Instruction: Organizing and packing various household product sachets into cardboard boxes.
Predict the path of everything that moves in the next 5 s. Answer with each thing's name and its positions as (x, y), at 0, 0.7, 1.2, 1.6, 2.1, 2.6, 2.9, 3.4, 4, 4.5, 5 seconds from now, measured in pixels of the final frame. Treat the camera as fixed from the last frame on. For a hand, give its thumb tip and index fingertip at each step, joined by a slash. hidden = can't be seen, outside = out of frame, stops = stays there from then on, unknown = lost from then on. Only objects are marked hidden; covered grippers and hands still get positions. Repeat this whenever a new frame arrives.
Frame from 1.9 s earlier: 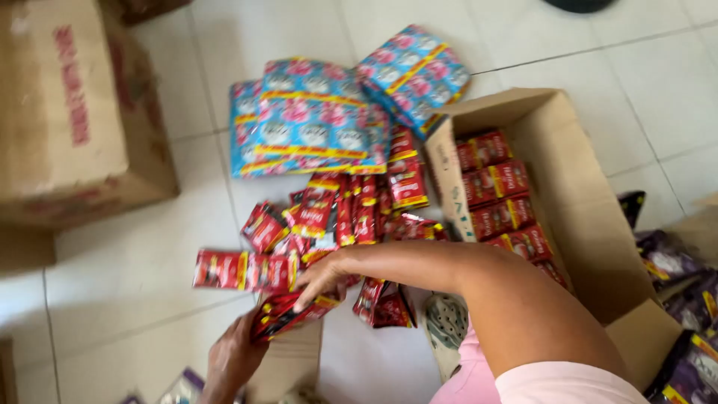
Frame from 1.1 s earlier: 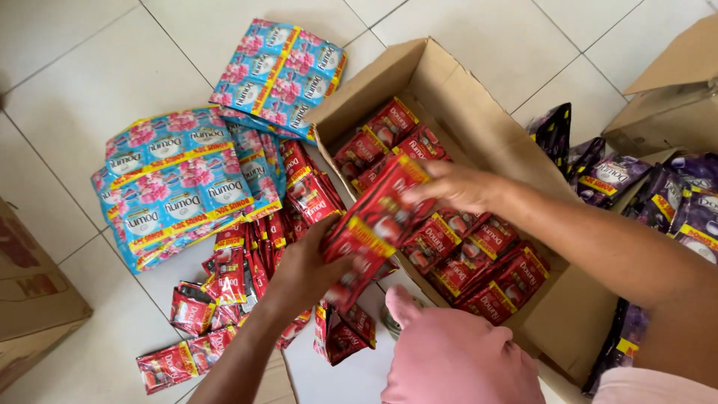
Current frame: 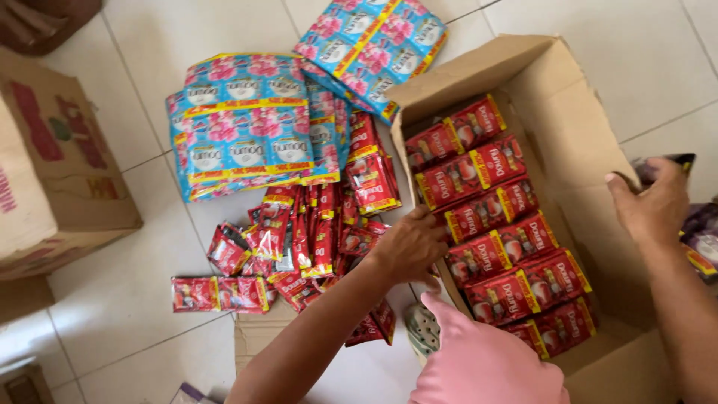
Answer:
open Sallenas cardboard box: (522, 213) (492, 186) (492, 186) (492, 186) (492, 186) (492, 186) (492, 186) (462, 147) (434, 143) (366, 211) (366, 211)
large stack of blue Downy sachet sheets: (252, 126) (252, 126) (263, 156) (253, 158) (194, 239) (175, 247) stops
smaller stack of blue Downy sachet sheets: (372, 47) (372, 47) (372, 84) (355, 93) (260, 130) (219, 120) stops
red Downy sachet strip: (220, 294) (220, 294) (220, 294) (220, 294) (220, 294) (220, 294) (220, 294) (220, 294) (220, 294) (220, 294) (231, 361)
left hand: (439, 287)/(428, 250) (323, 214)/(311, 195) (238, 202)/(251, 206) (242, 193)/(234, 202) (204, 291)/(199, 294) (204, 249)/(152, 249) (354, 173)/(350, 136) (345, 217)/(355, 201) (198, 351)/(206, 337) (232, 391)/(221, 370) outside/(227, 402)
right hand: (606, 179)/(641, 166) (469, 49)/(494, 20) (351, 87)/(370, 67) (339, 101)/(349, 88) (256, 151)/(255, 98) (287, 116)/(274, 65) (387, 172)/(414, 115) (339, 157)/(325, 137) (299, 135)/(284, 116) (265, 241)/(247, 219) outside

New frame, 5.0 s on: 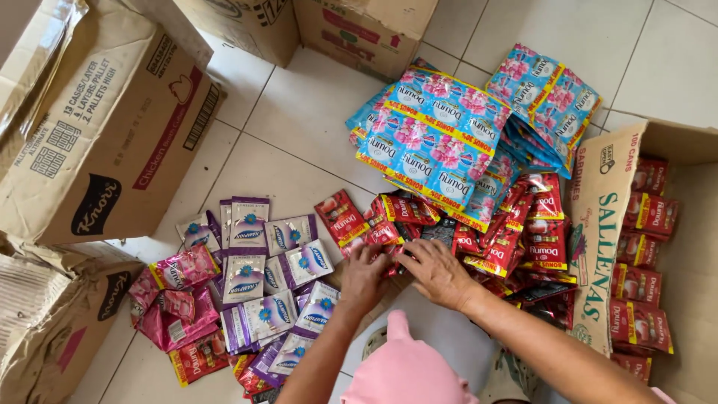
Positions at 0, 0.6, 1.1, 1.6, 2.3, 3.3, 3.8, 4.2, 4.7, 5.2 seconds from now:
red Downy sachet strip: (361, 236) (365, 277) (388, 219) (403, 215) (413, 242) (475, 230) (547, 171) (545, 176) (453, 229) (428, 237)
left hand: (391, 281)/(386, 259) (344, 271)/(335, 262) (363, 247)/(342, 205) (301, 195)/(302, 179) (317, 193)/(316, 183) (473, 224)/(468, 208) (438, 257)/(430, 230) (426, 267)/(425, 239) (346, 270)/(345, 258) (334, 274)/(321, 271)
right hand: (412, 285)/(397, 257) (389, 285)/(381, 278) (413, 187)/(401, 185) (471, 194)/(457, 189) (485, 237)/(471, 230) (494, 231)/(485, 197) (704, 149)/(668, 137) (712, 133)/(703, 118) (580, 178)/(587, 165) (533, 179)/(544, 165)

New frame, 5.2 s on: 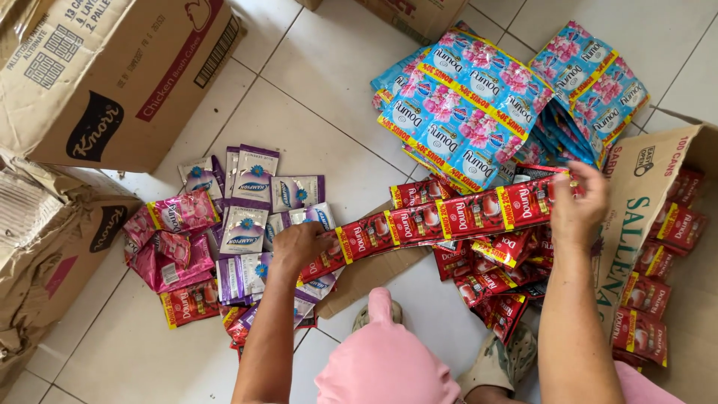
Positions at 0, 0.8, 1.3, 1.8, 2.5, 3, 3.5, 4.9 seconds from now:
red Downy sachet strip: (438, 221) (416, 219) (445, 219) (443, 213) (428, 229) (431, 237) (413, 239) (368, 227)
left hand: (335, 243)/(322, 238) (319, 241)/(312, 218) (412, 234)/(400, 196) (371, 258)/(380, 203) (340, 243)/(364, 204) (398, 265)/(413, 226) (397, 257)/(408, 212) (382, 212)/(388, 194)
right hand: (559, 178)/(574, 165) (379, 263)/(377, 231) (365, 251)/(359, 257) (452, 247)/(438, 235) (505, 207)/(498, 192) (510, 231)/(486, 214) (489, 230)/(470, 202) (395, 241)/(384, 224)

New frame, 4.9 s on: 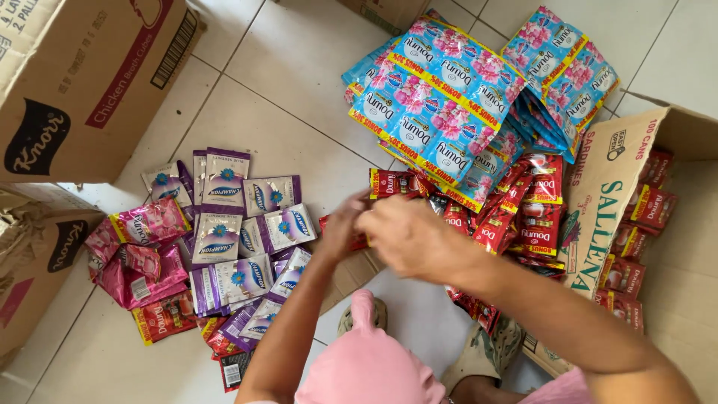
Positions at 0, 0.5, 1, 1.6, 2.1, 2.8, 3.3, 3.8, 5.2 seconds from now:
red Downy sachet strip: (350, 230) (377, 226) (377, 233) (513, 237) (711, 238) (703, 177) (694, 171) (686, 162) (698, 166)
red Downy sachet strip: (541, 202) (541, 202) (541, 202) (541, 202) (541, 202) (541, 202) (541, 202) (541, 202) (556, 191)
left hand: (365, 212)/(370, 191) (358, 257)/(354, 198) (338, 247)/(351, 200) (450, 242)/(497, 178) (660, 268)/outside (698, 166)/outside (656, 173)/(679, 157) (708, 165)/(712, 167) (438, 236)/(452, 199)
right hand: (376, 245)/(364, 228) (408, 224)/(379, 193) (399, 249)/(396, 205) (566, 247)/(546, 216) outside (714, 192)/(708, 192) (694, 184)/outside (672, 169)/(695, 146) (568, 180)/(563, 162)

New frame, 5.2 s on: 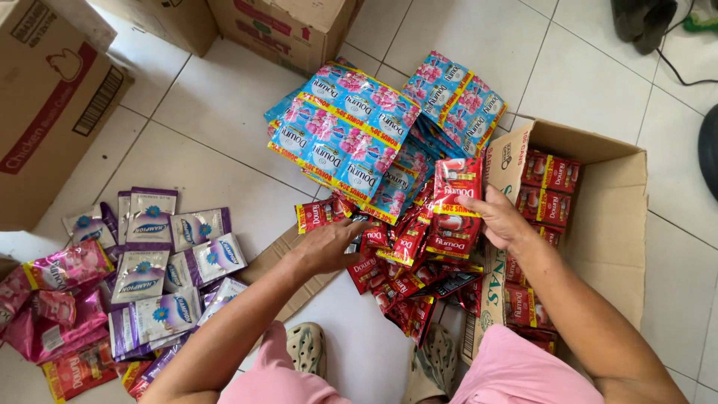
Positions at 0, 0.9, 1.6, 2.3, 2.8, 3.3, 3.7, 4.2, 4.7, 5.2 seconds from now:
red Downy sachet strip: (454, 208) (375, 238) (363, 240) (413, 223) (435, 207) (430, 205) (385, 223) (389, 223) (395, 229) (399, 263)
left hand: (361, 258)/(370, 224) (363, 247)/(357, 230) (322, 274)/(316, 263) (342, 242)/(353, 249) (402, 234)/(387, 198) (385, 260)/(390, 204) (365, 219)/(370, 201) (374, 266)/(379, 212) (369, 261)/(376, 220) (367, 279)/(378, 247)
right hand: (459, 197)/(457, 184) (438, 192)/(431, 193) (421, 227)/(409, 183) (492, 187)/(468, 174) (487, 179)/(461, 169) (477, 185)/(463, 176) (398, 240)/(400, 221) (408, 251)/(390, 206) (421, 229)/(417, 208) (436, 205)/(425, 229)

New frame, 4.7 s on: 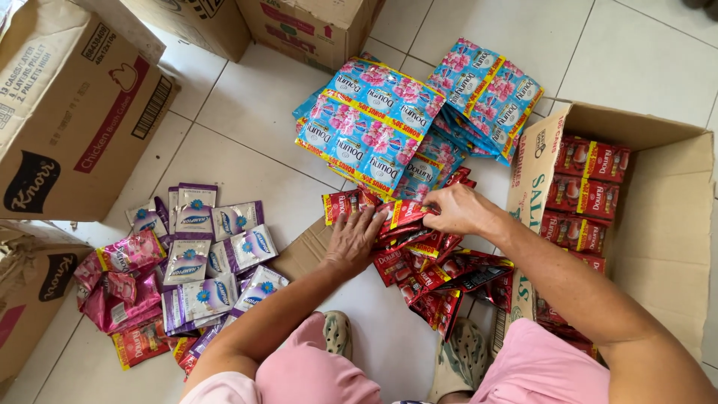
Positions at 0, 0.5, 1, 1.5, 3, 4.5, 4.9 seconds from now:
red Downy sachet strip: (402, 219) (405, 253) (470, 243) (659, 323) (571, 308) (571, 308) hidden
red Downy sachet strip: hidden hidden (457, 207) (457, 207) (457, 207) (423, 211) (407, 217)
left hand: (378, 251)/(384, 210) (375, 268)/(388, 238) (433, 250)/(448, 216) (605, 299)/(622, 272) (404, 213)/(412, 214) (373, 236)/(386, 218) (364, 232)/(358, 206)
right hand: (428, 219)/(425, 198) (444, 194)/(435, 219) (522, 227)/(505, 204) (716, 339)/(702, 312) (485, 272)/(484, 250) (455, 169)/(445, 160) (432, 225)/(429, 176)

